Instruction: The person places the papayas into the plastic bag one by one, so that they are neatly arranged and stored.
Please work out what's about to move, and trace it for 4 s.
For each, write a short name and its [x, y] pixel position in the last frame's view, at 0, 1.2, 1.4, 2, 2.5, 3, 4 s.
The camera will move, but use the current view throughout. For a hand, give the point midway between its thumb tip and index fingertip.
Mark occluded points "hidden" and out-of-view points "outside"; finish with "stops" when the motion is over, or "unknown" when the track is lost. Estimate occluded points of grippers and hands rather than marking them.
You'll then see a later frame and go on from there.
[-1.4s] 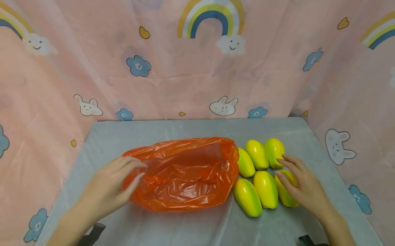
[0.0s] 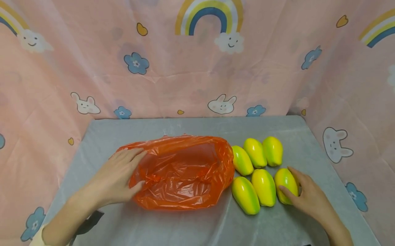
yellow-green papaya: [286, 186] [262, 158] [252, 156] [215, 156] [193, 154] [178, 156] [154, 169]
right hand: [288, 176] [267, 151] [258, 148] [221, 148] [197, 147] [179, 149] [156, 161]

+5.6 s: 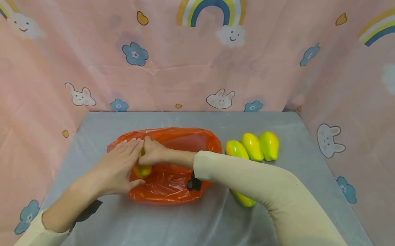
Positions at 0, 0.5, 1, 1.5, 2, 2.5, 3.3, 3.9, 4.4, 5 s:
yellow-green papaya: [244, 197] [244, 197] [244, 197] [244, 197] [244, 197] [244, 197] [244, 197] [244, 197] [244, 197] [244, 183]
left hand: [150, 162] [151, 165] [152, 165] [152, 160] [148, 155] [150, 163] [143, 158] stops
right hand: [147, 155] [150, 151] [151, 151] [154, 151] [173, 151] [185, 152] [202, 150] [216, 148] [239, 159] [242, 174]

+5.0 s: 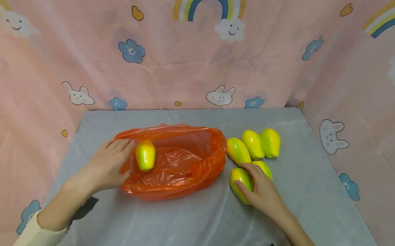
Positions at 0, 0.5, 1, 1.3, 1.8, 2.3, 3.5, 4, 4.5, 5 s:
yellow-green papaya: [242, 186] [239, 185] [236, 185] [237, 185] [241, 180] [240, 171] [196, 139] [179, 141] [167, 145] [157, 149]
right hand: [242, 173] [241, 177] [238, 180] [239, 179] [242, 174] [245, 165] [203, 130] [185, 131] [169, 137] [159, 142]

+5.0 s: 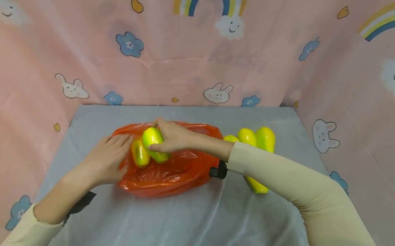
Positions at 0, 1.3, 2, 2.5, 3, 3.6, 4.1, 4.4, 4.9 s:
right hand: [157, 138] [165, 135] [163, 136] [162, 139] [159, 138] [180, 138] [215, 143] [229, 149] [247, 158]

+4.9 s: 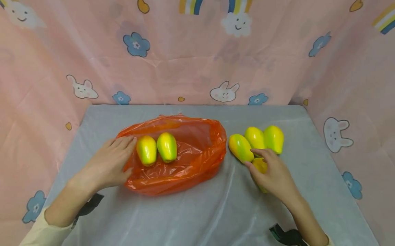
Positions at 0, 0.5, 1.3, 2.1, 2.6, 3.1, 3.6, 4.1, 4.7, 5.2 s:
yellow-green papaya: [261, 172] [262, 173] [263, 173] [262, 173] [260, 176] [254, 172] [248, 165] [240, 152] [224, 143] [210, 134]
right hand: [253, 157] [260, 163] [265, 165] [267, 166] [266, 169] [262, 165] [256, 156] [248, 144] [233, 136] [220, 127]

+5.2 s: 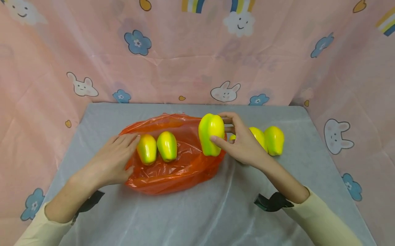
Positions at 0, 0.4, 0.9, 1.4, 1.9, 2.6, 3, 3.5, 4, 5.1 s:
yellow-green papaya: [212, 135] [201, 132] [189, 134] [181, 136] [183, 139] [185, 140] [186, 143] [187, 146] stops
right hand: [221, 127] [209, 124] [196, 127] [185, 128] [187, 131] [187, 133] [188, 132] [188, 133] [195, 138] [207, 157]

